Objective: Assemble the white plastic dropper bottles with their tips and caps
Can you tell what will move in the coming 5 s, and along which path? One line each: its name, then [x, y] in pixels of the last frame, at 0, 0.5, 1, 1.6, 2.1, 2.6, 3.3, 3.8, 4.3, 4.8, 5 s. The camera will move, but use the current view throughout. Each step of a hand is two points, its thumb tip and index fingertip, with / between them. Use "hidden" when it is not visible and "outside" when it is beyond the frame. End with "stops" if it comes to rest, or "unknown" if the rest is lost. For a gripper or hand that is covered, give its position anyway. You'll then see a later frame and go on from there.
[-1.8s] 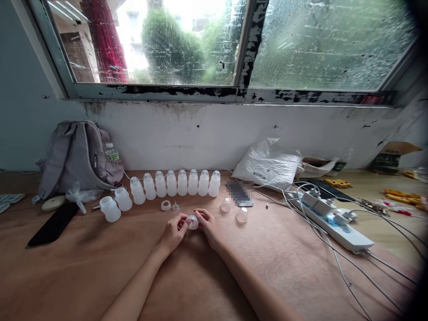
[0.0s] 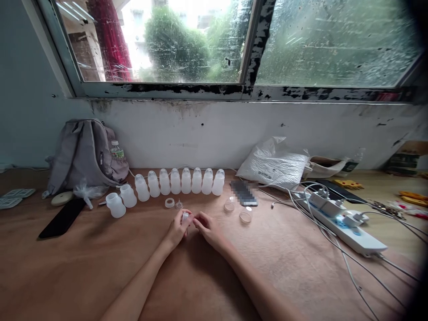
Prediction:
white plastic bottle: [128, 196] [128, 196] [131, 193] [199, 214] [192, 212] [191, 215] [190, 215] [190, 216] [191, 218] [194, 222] [193, 223]
white collar with clear tip: [187, 218] [198, 211] [197, 211] [207, 202] [205, 205] [202, 211] [202, 210] [201, 212] [202, 213] [205, 216] [203, 211]
left hand: [191, 215]/[191, 214] [145, 194]/[141, 189] [136, 192]/[134, 191] [200, 213]/[189, 199] [193, 219]/[191, 204] [192, 222]/[193, 206] [191, 221]/[192, 206] [190, 222]/[193, 207] [194, 226]/[195, 208] [199, 228]/[199, 214] [197, 218]/[201, 216]
right hand: [194, 219]/[195, 224] [205, 212]/[205, 217] [204, 212]/[205, 216] [214, 204]/[213, 207] [214, 205]/[212, 205] [209, 208]/[209, 209] [210, 208]/[210, 209] [209, 209]/[209, 212] [209, 207]/[212, 214] [210, 206]/[216, 216] [208, 210]/[204, 205]

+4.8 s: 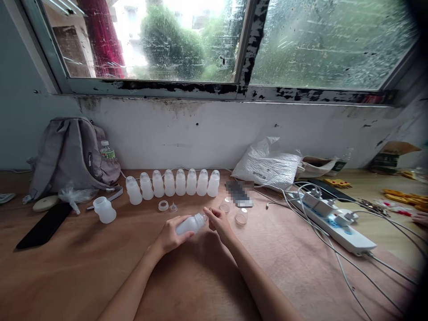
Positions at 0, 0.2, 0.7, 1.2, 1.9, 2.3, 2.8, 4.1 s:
white plastic bottle: [188, 226] [186, 228] [190, 224] [195, 238] [186, 218] [185, 219] [187, 221] [140, 204]
white collar with clear tip: [200, 219] [198, 214] [199, 214] [205, 218] [193, 208] [195, 212] [197, 215] [135, 194]
clear plastic cap: [224, 207] [224, 207] [224, 207] [224, 207] [225, 205] [223, 205] [203, 212] [133, 189]
left hand: [193, 232]/[193, 217] [191, 222]/[195, 220] [197, 231]/[193, 216] [201, 230]/[205, 236] [191, 223]/[185, 211] [189, 225]/[185, 209] [189, 228]/[187, 211] [146, 207]/[134, 200]
right hand: [205, 208]/[211, 219] [202, 213]/[198, 208] [197, 215]/[197, 213] [201, 214]/[196, 211] [221, 202]/[225, 192] [221, 201]/[222, 197] [206, 209]/[206, 207] [204, 210]/[202, 204]

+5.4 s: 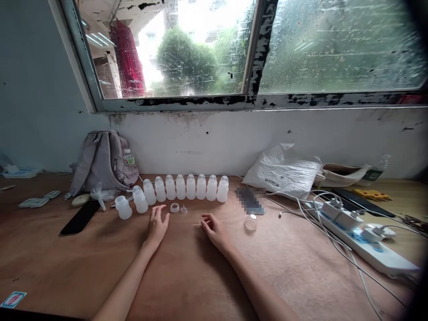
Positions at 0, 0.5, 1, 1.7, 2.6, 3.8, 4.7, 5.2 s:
white screw collar ring: [175, 208] [170, 202] [169, 201] [197, 218] [197, 217] [201, 223] [191, 216] [198, 214]
clear silicone tip: [184, 210] [184, 210] [185, 211] [202, 219] [199, 218] [203, 222] [194, 217] [202, 216]
left hand: [167, 214]/[166, 207] [174, 204]/[168, 198] [174, 202]/[168, 197] [200, 224]/[198, 213] [198, 215]/[197, 216] [200, 227]/[202, 224] [195, 212]/[196, 219] [185, 207]/[185, 205]
right hand: [203, 221]/[202, 218] [199, 220]/[196, 219] [188, 212]/[189, 210] [208, 215]/[206, 212] [202, 213]/[201, 212] [204, 224]/[206, 221] [198, 218]/[200, 224] [204, 215]/[206, 221]

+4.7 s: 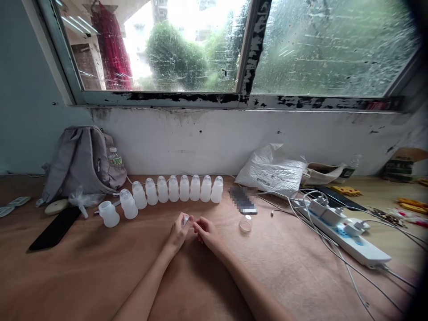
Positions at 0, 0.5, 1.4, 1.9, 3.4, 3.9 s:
white plastic bottle: [109, 214] [109, 214] [132, 218] [190, 223] [188, 230] [190, 232]
white screw collar ring: [187, 220] [193, 218] [197, 218] [202, 214] [198, 217] [199, 220]
clear silicone tip: [190, 222] [198, 220] [202, 219] [206, 214] [203, 212] [203, 215]
left hand: [190, 216]/[191, 223] [180, 212]/[180, 208] [136, 214]/[126, 205] [196, 231]/[189, 213] [189, 226]/[190, 228] [194, 227]/[193, 231]
right hand: [193, 223]/[195, 228] [200, 218]/[202, 224] [204, 216]/[205, 218] [210, 214]/[208, 213] [206, 217]/[199, 207] [204, 216]/[199, 211]

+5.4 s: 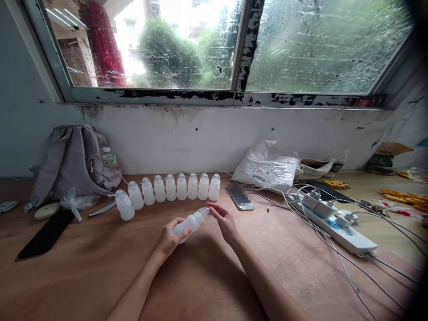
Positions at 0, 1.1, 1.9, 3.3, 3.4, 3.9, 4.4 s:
white plastic bottle: [187, 227] [189, 232] [190, 236] [189, 235] [191, 235] [186, 227] [139, 219]
white screw collar ring: [199, 217] [204, 226] [206, 231] [204, 230] [205, 230] [195, 213] [143, 206]
clear plastic cap: [206, 211] [212, 223] [211, 230] [211, 228] [212, 228] [201, 207] [145, 202]
left hand: [190, 229]/[188, 225] [191, 231]/[190, 226] [192, 230]/[190, 235] [186, 226]/[188, 232] [189, 227]/[191, 232] [183, 225]/[191, 225] [144, 228]/[138, 216]
right hand: [211, 208]/[207, 204] [215, 208]/[216, 222] [215, 217]/[213, 230] [204, 216]/[201, 224] [205, 214]/[202, 223] [217, 202]/[206, 214] [218, 203]/[211, 212]

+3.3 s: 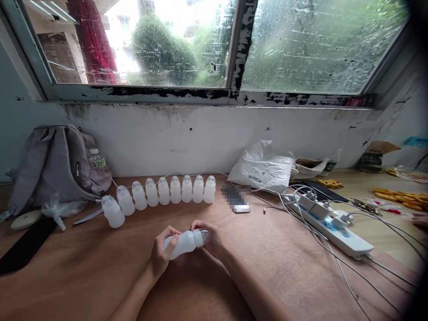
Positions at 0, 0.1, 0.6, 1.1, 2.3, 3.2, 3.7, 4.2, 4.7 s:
white plastic bottle: [181, 244] [184, 244] [178, 236] [127, 227] [97, 229] stops
capped white plastic bottle: [209, 190] [209, 190] [209, 190] [209, 190] [209, 190] [210, 191] [192, 233] [194, 237] [194, 241]
white screw collar ring: [198, 238] [199, 237] [188, 220] [132, 213] hidden hidden hidden hidden hidden
clear plastic cap: [205, 236] [206, 236] [193, 213] [133, 209] [89, 216] stops
left hand: [178, 235]/[181, 240] [181, 236]/[183, 240] [175, 233]/[184, 232] [132, 238]/[126, 223] [174, 227]/[177, 224] [176, 230]/[181, 227] [195, 245]/[188, 222] [199, 247]/[193, 228] [200, 251]/[197, 233]
right hand: [198, 222]/[195, 230] [199, 220]/[196, 229] [212, 207]/[200, 220] [213, 207]/[206, 216] [210, 210]/[203, 220] [207, 189]/[211, 178] [199, 222]/[203, 218] [196, 228]/[199, 232] [200, 229]/[203, 237]

